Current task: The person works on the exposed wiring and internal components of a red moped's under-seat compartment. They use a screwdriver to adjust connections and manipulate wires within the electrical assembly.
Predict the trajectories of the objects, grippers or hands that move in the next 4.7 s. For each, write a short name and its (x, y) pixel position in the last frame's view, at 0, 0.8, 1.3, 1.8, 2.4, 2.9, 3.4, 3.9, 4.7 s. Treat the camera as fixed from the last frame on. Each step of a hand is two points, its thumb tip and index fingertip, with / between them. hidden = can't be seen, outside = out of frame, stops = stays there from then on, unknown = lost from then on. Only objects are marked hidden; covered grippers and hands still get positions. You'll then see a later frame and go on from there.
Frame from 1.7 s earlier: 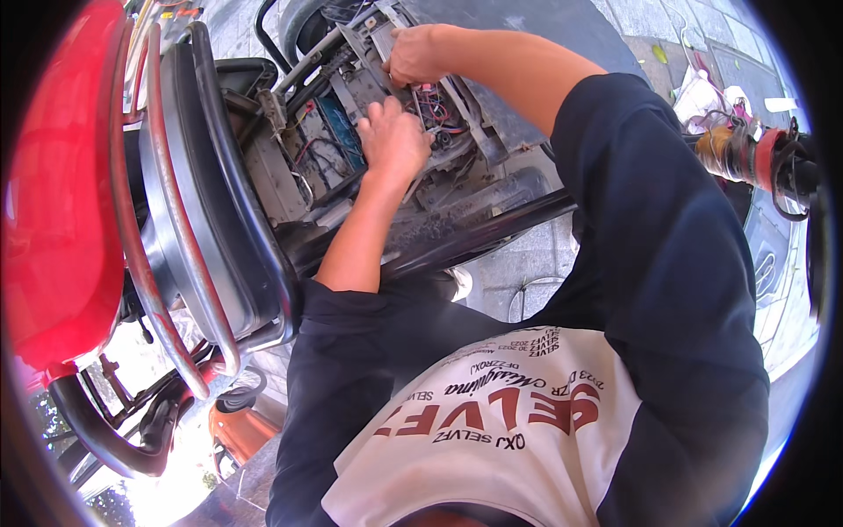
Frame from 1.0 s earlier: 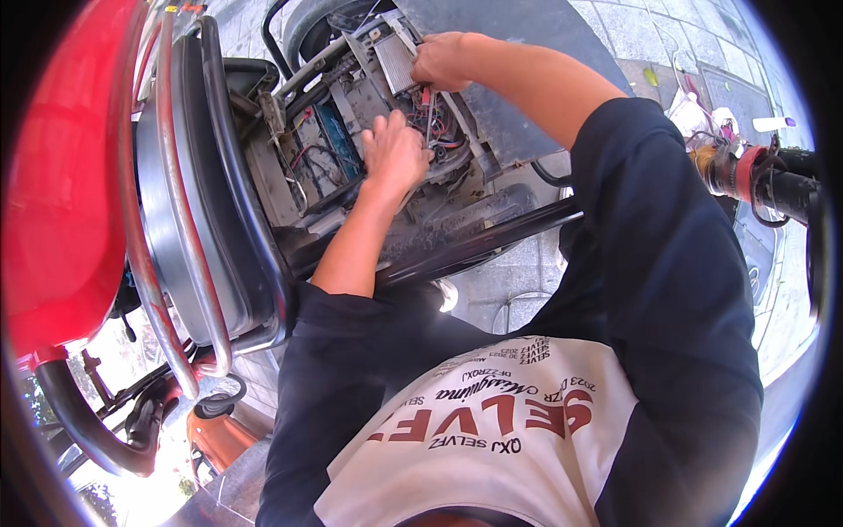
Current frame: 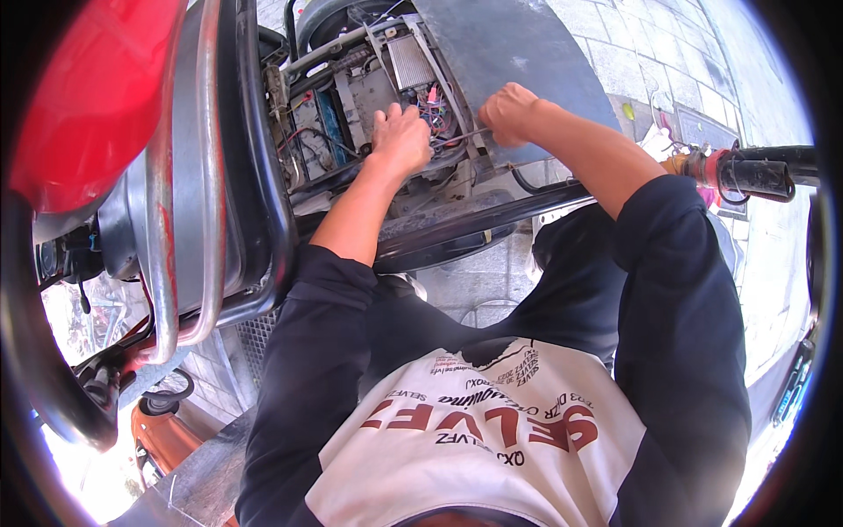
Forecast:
metal wrench-like hand tool: (468, 134) (462, 161) (456, 158) (446, 145) (440, 130) (427, 127) (421, 125) (413, 124) (442, 114)
right hand: (508, 131)/(500, 127) (497, 174)/(494, 166) (476, 171)/(477, 154) (463, 185)/(467, 174) (465, 122)/(456, 125) (442, 115)/(434, 112) (433, 113)/(425, 113) (418, 113)/(412, 110) (458, 99)/(460, 92)

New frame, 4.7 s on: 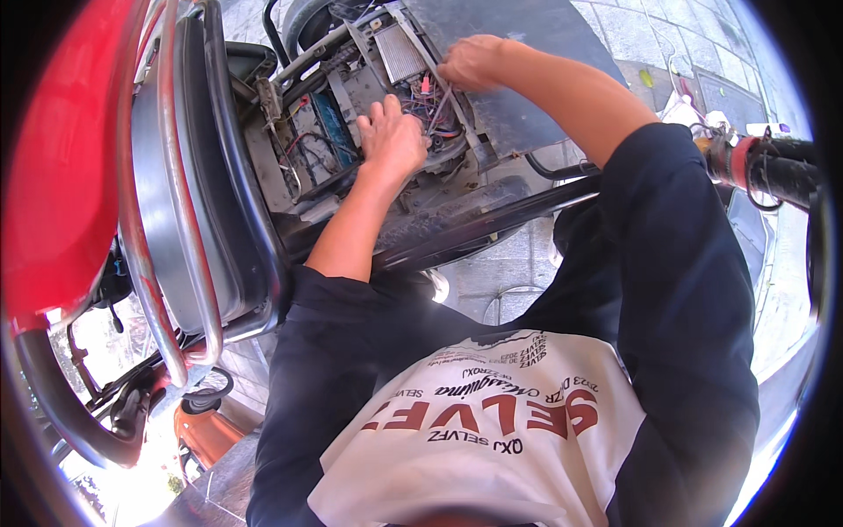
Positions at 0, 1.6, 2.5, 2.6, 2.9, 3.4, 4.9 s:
metal wrench-like hand tool: (443, 101) (443, 107) (417, 100) (419, 101) (427, 105) (423, 99) (423, 100)
left hand: (425, 143)/(414, 135) (409, 115)/(411, 108) (419, 135)/(413, 124) (419, 134)/(413, 123) (411, 118)/(409, 106) (399, 111)/(399, 102) (404, 113)/(405, 104)
right hand: (458, 84)/(460, 76) (469, 108)/(469, 110) (441, 106)/(445, 97) (442, 107)/(445, 97) (450, 120)/(459, 105) (444, 109)/(448, 90) (438, 107)/(439, 94)

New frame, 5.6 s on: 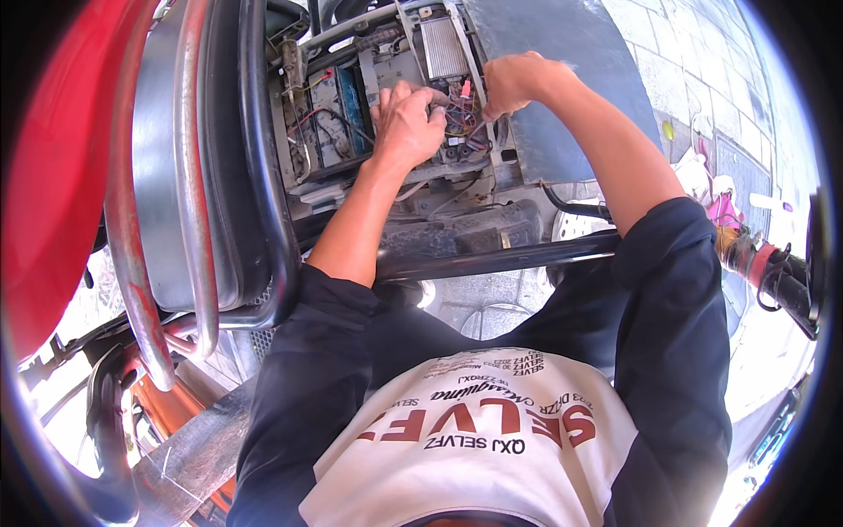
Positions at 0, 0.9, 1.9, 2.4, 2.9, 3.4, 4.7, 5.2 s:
metal wrench-like hand tool: (477, 126) (466, 128) (465, 127) (461, 122) (464, 113) (474, 116) (467, 101) (472, 103)
left hand: (440, 113)/(441, 103) (439, 114)/(442, 105) (447, 127)/(445, 116) (446, 145)/(442, 137) (443, 143)/(441, 137) (442, 158)/(437, 150) (448, 145)/(438, 133) (450, 144)/(442, 135)
right hand: (491, 120)/(506, 104) (483, 127)/(492, 114) (477, 130)/(490, 121) (470, 125)/(468, 116) (479, 100)/(468, 90) (489, 96)/(479, 94) (486, 74)/(486, 84) (493, 73)/(490, 81)

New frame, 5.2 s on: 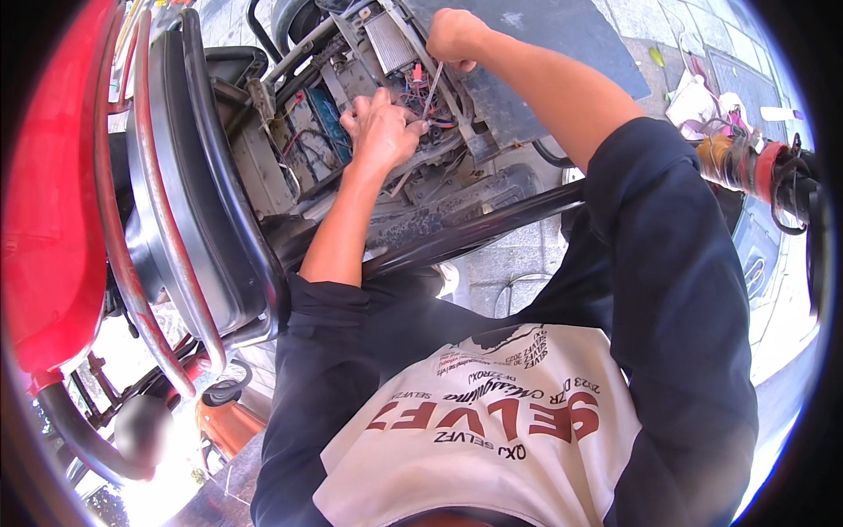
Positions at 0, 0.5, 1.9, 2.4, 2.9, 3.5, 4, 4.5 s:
metal wrench-like hand tool: (435, 84) (415, 84) (447, 80) (483, 98) (485, 104) (493, 98) (493, 115) (493, 137)
left hand: (424, 130)/(415, 123) (422, 132)/(411, 127) (431, 131)/(419, 127) (436, 131)/(426, 123) (448, 133)/(423, 123) (477, 124)/(442, 129) (459, 132)/(447, 128) (467, 134)/(460, 133)
right hand: (445, 49)/(447, 58) (407, 46)/(411, 45) (456, 51)/(465, 48) (514, 87)/(514, 78) (525, 97)/(516, 87) (525, 94)/(521, 83) (527, 115)/(525, 105) (527, 142)/(525, 134)

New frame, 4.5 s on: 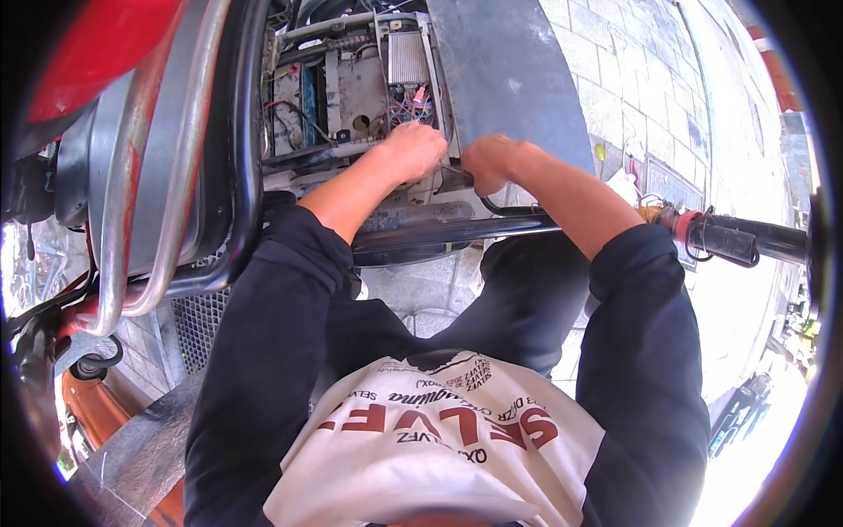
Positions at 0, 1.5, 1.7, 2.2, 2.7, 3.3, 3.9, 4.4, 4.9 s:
metal wrench-like hand tool: (457, 171) (443, 172) (448, 180) (506, 154) (482, 26) (490, 21) (499, 18) stops
small metal socket: hidden hidden hidden hidden hidden hidden (417, 42) (415, 73) (360, 73)
left hand: (434, 162)/(427, 159) (421, 173)/(422, 165) (422, 161)/(424, 158) (428, 104)/(424, 91) (411, 58)/(405, 24) (404, 48)/(404, 24) (409, 36)/(418, 36) (421, 52)/(421, 59) (356, 52)/(365, 68)
right hand: (486, 183)/(483, 177) (442, 184)/(450, 189) (447, 181)/(457, 186) (487, 133)/(493, 138) (487, 50)/(494, 63) (494, 46)/(500, 60) (498, 39)/(503, 52) (499, 38)/(500, 53) (487, 32)/(492, 38)

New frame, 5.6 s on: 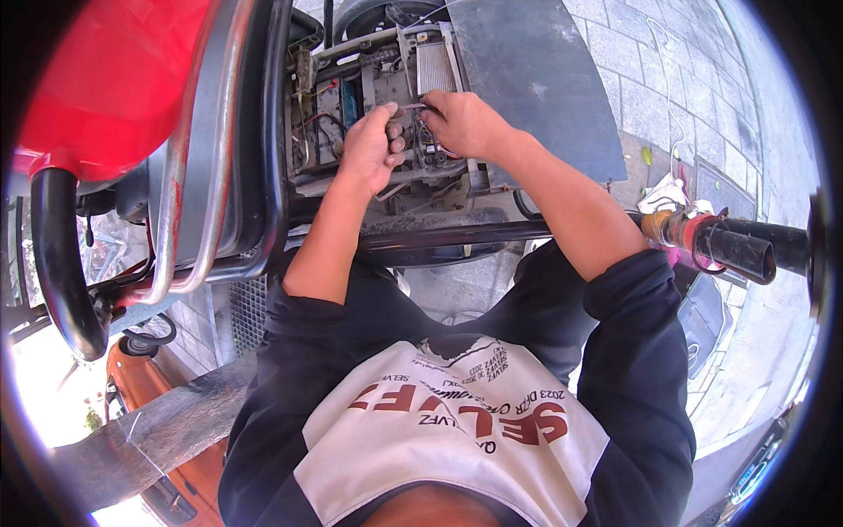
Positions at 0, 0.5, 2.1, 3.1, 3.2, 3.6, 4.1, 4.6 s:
metal wrench-like hand tool: (415, 107) (414, 112) (398, 112) (422, 119) (423, 118) (426, 118) (442, 132) hidden
left hand: (392, 107)/(399, 114) (402, 106)/(405, 123) (398, 101)/(396, 127) (426, 132)/(415, 123) (425, 132)/(416, 125) (429, 137)/(419, 132) (434, 142)/(424, 133) (443, 144)/(424, 131)
right hand: (424, 112)/(430, 106) (422, 118)/(421, 111) (407, 130)/(409, 128) (432, 128)/(443, 124) (433, 129)/(444, 125) (433, 137)/(453, 125) (439, 138)/(461, 125) (421, 132)/(449, 148)

